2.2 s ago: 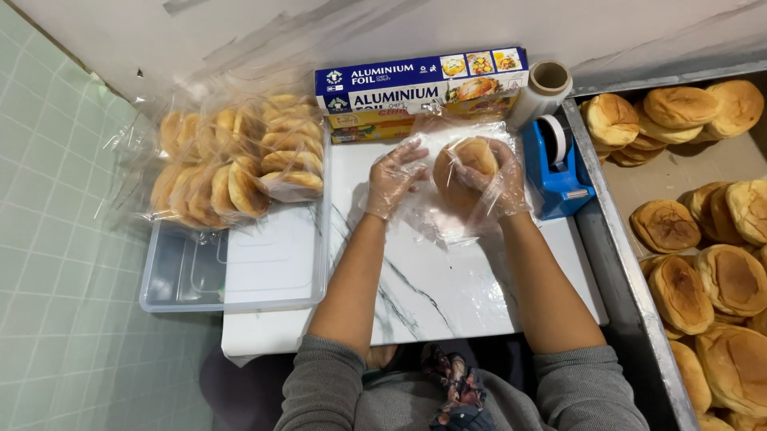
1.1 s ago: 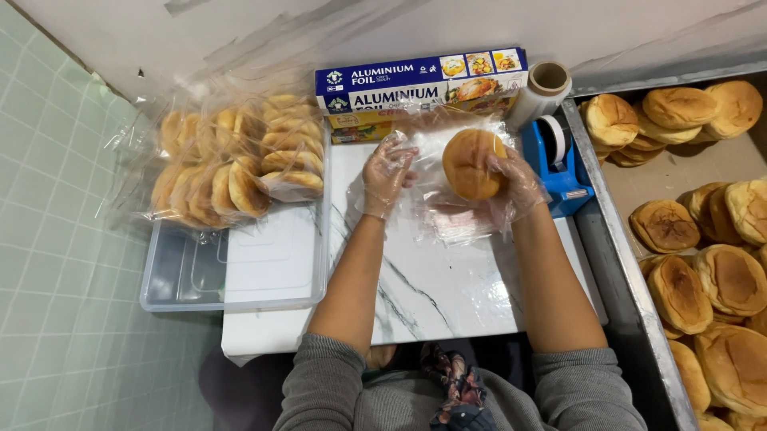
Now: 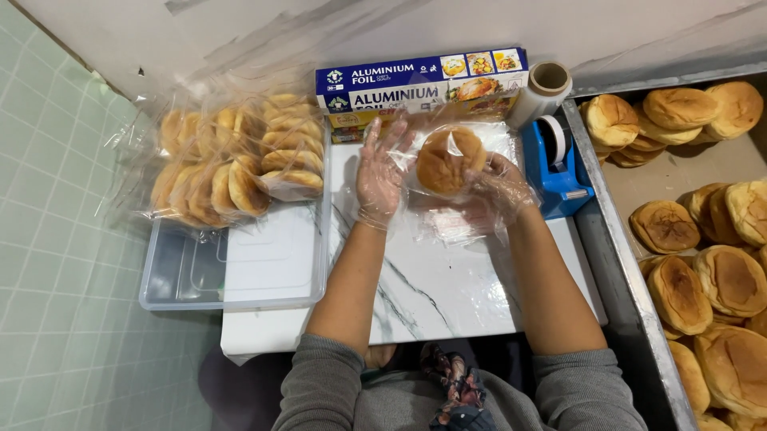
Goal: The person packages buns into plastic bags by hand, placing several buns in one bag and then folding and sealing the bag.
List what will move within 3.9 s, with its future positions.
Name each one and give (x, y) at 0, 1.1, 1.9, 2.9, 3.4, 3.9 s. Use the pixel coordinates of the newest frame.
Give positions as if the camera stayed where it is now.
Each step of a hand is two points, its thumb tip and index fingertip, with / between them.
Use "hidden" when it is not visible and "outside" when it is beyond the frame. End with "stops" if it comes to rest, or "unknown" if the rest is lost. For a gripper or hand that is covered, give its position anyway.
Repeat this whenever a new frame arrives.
bun in a clear plastic bag: (449, 160) (453, 143) (451, 145) (445, 151) (451, 166) (439, 164)
left hand: (369, 144)/(375, 118) (450, 179)/(435, 164) (458, 194)/(450, 185) (460, 201)/(454, 200) (423, 156)/(427, 142) (424, 160)/(423, 153)
right hand: (467, 173)/(474, 158) (455, 161)/(468, 145) (463, 160)/(469, 156) (465, 153)/(473, 186) (469, 161)/(471, 162) (465, 166)/(465, 158)

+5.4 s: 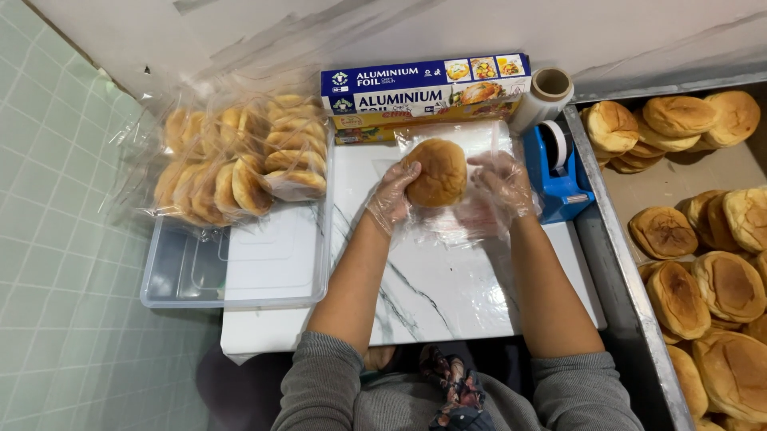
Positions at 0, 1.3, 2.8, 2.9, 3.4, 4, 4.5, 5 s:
bun in a clear plastic bag: (435, 172) (466, 161) (464, 162) (459, 174) (449, 179) (448, 179) (443, 180) (452, 180)
left hand: (427, 158)/(427, 155) (449, 203)/(448, 178) (399, 154)/(421, 139) (399, 152)/(419, 139) (427, 151)/(428, 152) (422, 153)/(426, 156) (408, 150)/(417, 151) (436, 147)/(435, 151)
right hand: (476, 176)/(469, 164) (471, 148)/(470, 153) (468, 168)/(478, 147) (464, 175)/(474, 154) (452, 185)/(460, 159) (463, 180)/(470, 151) (485, 154)/(488, 155) (513, 150)/(495, 161)

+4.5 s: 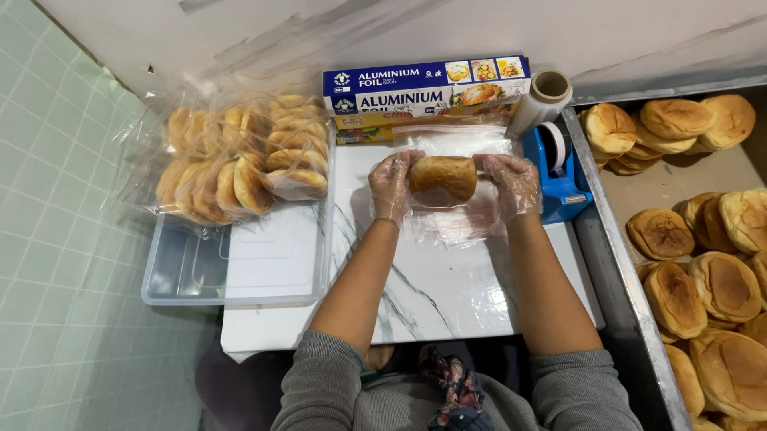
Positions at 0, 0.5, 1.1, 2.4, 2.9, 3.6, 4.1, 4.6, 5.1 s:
bun in a clear plastic bag: (442, 181) (450, 181) (382, 197) (289, 200) (286, 204) (286, 204) (288, 199) stops
left hand: (408, 151)/(416, 152) (435, 148)/(434, 152) (346, 137)/(359, 145) (248, 174)/(256, 184) (224, 167)/(217, 166) (292, 259)/(307, 228) (306, 235)/(309, 214) (309, 229)/(315, 204) (304, 240)/(308, 229)
right hand: (483, 156)/(486, 157) (510, 151)/(493, 162) (516, 152)/(479, 158) (509, 153)/(472, 160) (512, 153)/(476, 160) (511, 154)/(477, 161) (508, 154)/(476, 160) (512, 155)/(482, 158) (502, 157)/(490, 156)

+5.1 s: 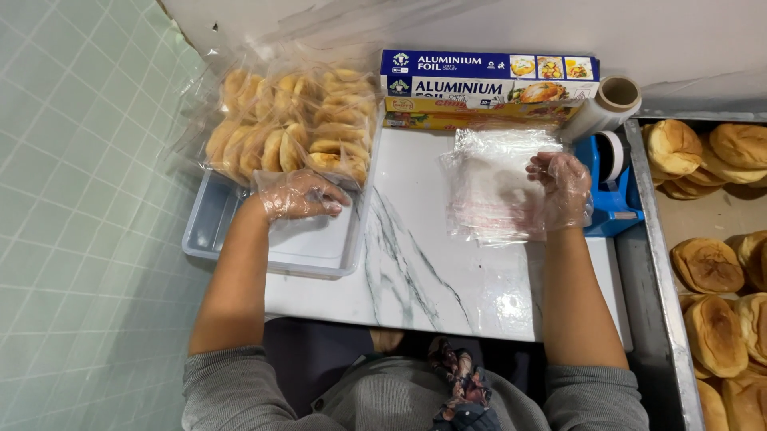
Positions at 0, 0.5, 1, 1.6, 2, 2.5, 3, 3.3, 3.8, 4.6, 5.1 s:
empty clear plastic bag: hidden (502, 194) (499, 194) (497, 189) (495, 188) (505, 177) (500, 156) (506, 150) stops
left hand: (343, 213)/(347, 204) (350, 196)/(348, 178) (365, 209)/(360, 205) (493, 167)/(498, 155) (466, 169)/(467, 158) (466, 158)/(479, 159) (440, 142)/(449, 130) (453, 147)/(461, 139) (490, 170)/(487, 142) (486, 166)/(481, 163) (485, 166)/(477, 168)
right hand: (555, 159)/(542, 156) (501, 183)/(506, 174) (490, 203)/(493, 178) (488, 197)/(495, 183) (493, 186)/(494, 187) (496, 172)/(494, 168) (510, 166)/(557, 137) (504, 170)/(506, 160) (509, 166)/(514, 164) (517, 164)/(525, 165) (508, 171)/(508, 159)

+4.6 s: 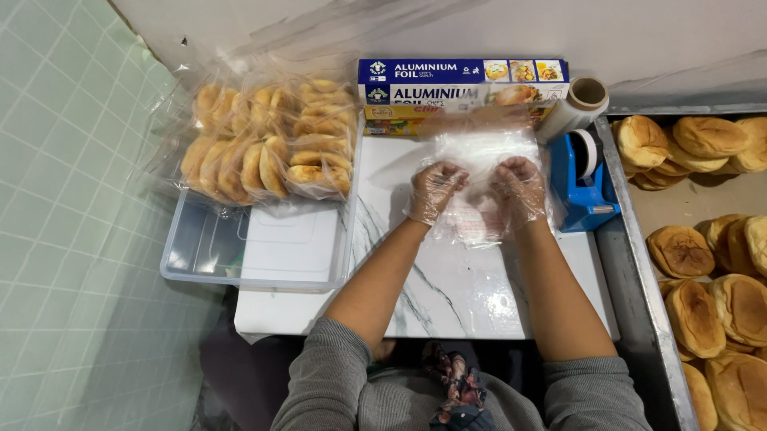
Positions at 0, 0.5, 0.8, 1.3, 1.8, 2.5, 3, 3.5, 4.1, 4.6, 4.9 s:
empty clear plastic bag: (482, 153) (485, 155) (486, 159) (483, 159) (486, 159) (486, 173) (487, 178) (487, 178) (483, 181) (487, 178) (486, 191)
left hand: (467, 169)/(462, 167) (466, 170)/(459, 172) (458, 168)/(453, 162) (468, 167)/(456, 151) (476, 181)/(459, 182) (445, 153)/(438, 141) (436, 150)/(448, 152) (444, 153)/(455, 152) (433, 149)/(446, 153) (454, 161)/(451, 147) (473, 180)/(464, 154)
right hand: (497, 165)/(504, 166) (490, 173)/(489, 162) (490, 174)/(484, 158) (487, 175)/(468, 164) (487, 171)/(478, 169) (508, 163)/(507, 161) (502, 174)/(495, 162) (502, 185)/(482, 155) (508, 191)/(471, 159) (490, 189)/(483, 144) (485, 194)/(470, 154)

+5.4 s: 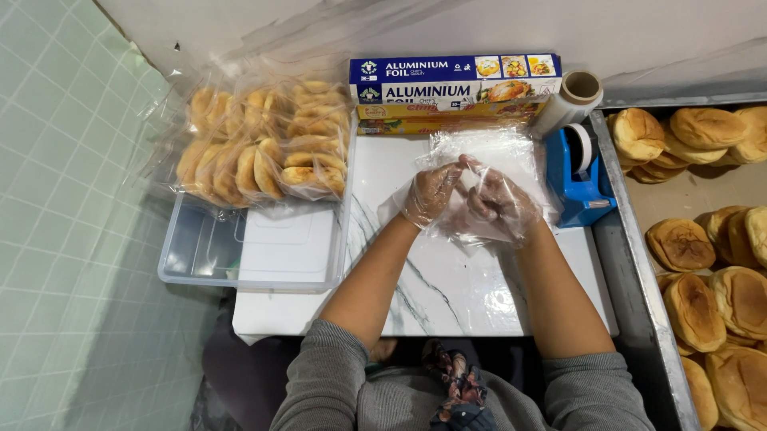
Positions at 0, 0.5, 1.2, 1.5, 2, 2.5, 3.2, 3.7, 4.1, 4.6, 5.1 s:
empty clear plastic bag: (479, 200) (483, 195) (482, 197) (476, 203) (464, 191) (469, 206) (467, 208) (463, 207) (467, 208) (472, 202) (474, 196)
left hand: (458, 170)/(467, 169) (465, 175)/(476, 174) (456, 166)/(458, 139) (449, 156)/(457, 165) (416, 147)/(430, 143) (437, 151)/(455, 153) (471, 180)/(466, 154) (453, 161)/(450, 145) (451, 154)/(460, 158) (447, 151)/(452, 152) (454, 156)/(461, 155)
right hand: (482, 188)/(461, 156) (493, 183)/(479, 142) (485, 187)/(468, 152) (464, 199)/(452, 163) (474, 188)/(466, 151) (468, 200)/(458, 172) (470, 210)/(455, 159) (472, 220)/(452, 163) (458, 224)/(437, 191) (494, 201)/(452, 158) (481, 190)/(471, 147)

